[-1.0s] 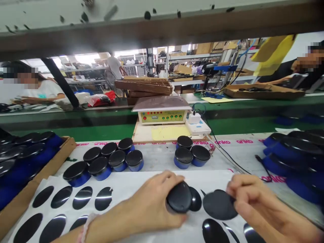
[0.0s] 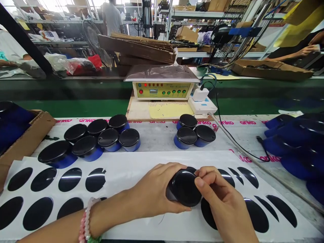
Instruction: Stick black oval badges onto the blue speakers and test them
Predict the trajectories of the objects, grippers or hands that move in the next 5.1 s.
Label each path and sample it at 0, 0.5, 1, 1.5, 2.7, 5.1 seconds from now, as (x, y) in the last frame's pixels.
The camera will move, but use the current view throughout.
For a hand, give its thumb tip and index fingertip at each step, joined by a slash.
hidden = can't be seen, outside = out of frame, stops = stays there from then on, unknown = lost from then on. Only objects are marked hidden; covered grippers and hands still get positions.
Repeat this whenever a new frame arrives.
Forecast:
blue speaker with black top: (180, 188) (180, 188) (182, 186) (185, 197) (70, 100) (70, 100)
blue speaker with black top: (185, 138) (185, 138) (185, 138) (185, 138) (185, 141) (189, 185)
black oval badge: (186, 187) (186, 187) (187, 186) (187, 196) hidden hidden
black oval badge: (208, 213) (208, 213) (208, 213) (208, 213) (208, 213) (253, 191)
left hand: (191, 215)/(189, 172) (192, 212)/(190, 172) (190, 209)/(189, 172) (180, 198)/(191, 160) (186, 152)/(187, 126) (193, 208)/(190, 160)
right hand: (198, 177)/(202, 190) (197, 177)/(202, 190) (193, 178)/(200, 173) (206, 167)/(197, 169) (186, 147)/(184, 130) (270, 192)/(270, 203)

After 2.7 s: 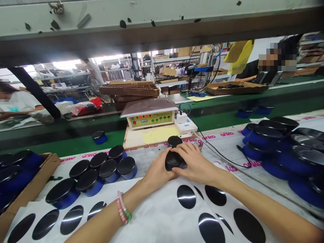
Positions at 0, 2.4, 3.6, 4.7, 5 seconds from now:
blue speaker with black top: (174, 161) (179, 202) (178, 202) (181, 198) (116, 135)
black oval badge: (211, 229) (230, 197) (184, 203) (183, 196) (117, 132)
left hand: (178, 171)/(174, 147) (188, 227)/(179, 178) (191, 226)/(180, 180) (186, 218)/(199, 202) (125, 139)/(125, 130)
right hand: (175, 166)/(171, 151) (232, 191)/(239, 203) (188, 190)/(195, 201) (184, 153)/(183, 142) (190, 149)/(183, 142)

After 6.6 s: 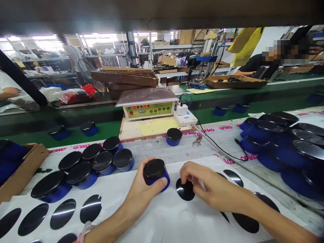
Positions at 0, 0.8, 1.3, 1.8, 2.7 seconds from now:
blue speaker with black top: (156, 175) (163, 181) (174, 194) (172, 194) (176, 196)
black oval badge: (185, 189) (198, 192) (182, 191) (178, 194) (180, 196)
left hand: (165, 175)/(155, 159) (172, 193)/(161, 165) (182, 218)/(177, 177) (183, 217)/(179, 180) (178, 212)/(185, 182)
right hand: (199, 182)/(185, 183) (206, 192)/(207, 200) (188, 176)/(193, 191) (183, 180)/(188, 193) (191, 175)/(197, 176)

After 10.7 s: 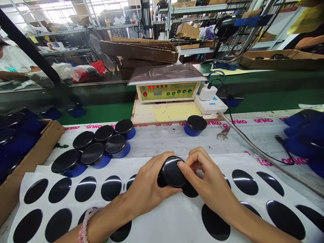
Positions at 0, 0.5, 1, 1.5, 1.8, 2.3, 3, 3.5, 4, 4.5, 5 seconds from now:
blue speaker with black top: (195, 126) (195, 126) (195, 126) (195, 126) (195, 126) (195, 126) (195, 126) (196, 125) (164, 155) (172, 169) (170, 164)
blue speaker with black top: (171, 173) (162, 155) (127, 125) (103, 104) stops
blue speaker with black top: (233, 99) (233, 99) (227, 95) (239, 104) (270, 118) (276, 122) (283, 128) stops
black oval badge: (175, 171) (164, 151) hidden hidden hidden hidden hidden hidden hidden hidden hidden
left hand: (183, 188)/(178, 159) (163, 161)/(173, 144) unknown
right hand: (181, 161)/(188, 167) (238, 142)/(235, 138) (229, 96)/(231, 90) (240, 102)/(238, 97) (273, 119)/(265, 113) (271, 122)/(266, 116) (277, 126)/(272, 120) (206, 127)/(199, 114) (179, 165)/(163, 148) (185, 175)/(175, 156) (187, 168)/(171, 139)

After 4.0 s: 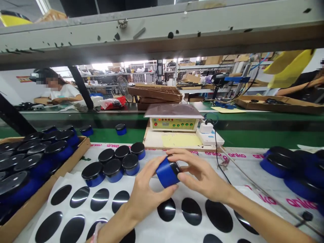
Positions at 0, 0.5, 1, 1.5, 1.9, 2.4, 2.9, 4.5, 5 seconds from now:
blue speaker with black top: (168, 172) (174, 182) (172, 179) (170, 180) (191, 156) (200, 158) stops
blue speaker with black top: (138, 151) (138, 151) (138, 151) (138, 151) (138, 151) (144, 152) (171, 172) (184, 179) (191, 229)
black oval badge: (192, 211) (192, 211) (192, 211) (192, 211) (192, 211) (191, 214) (190, 211) outside (212, 236)
left hand: (173, 183)/(166, 156) (175, 189)/(170, 162) (170, 186)/(171, 166) (172, 188)/(167, 163) (150, 158)/(137, 141) (148, 155)/(143, 141) (174, 182)/(172, 160) (186, 192)/(183, 168) outside/(201, 212)
right hand: (178, 176)/(168, 162) (182, 185)/(175, 167) (185, 182)/(174, 159) (180, 185)/(172, 160) (188, 160)/(184, 148) (202, 219)/(186, 214) (200, 218)/(184, 212) outside (220, 215)/(226, 235)

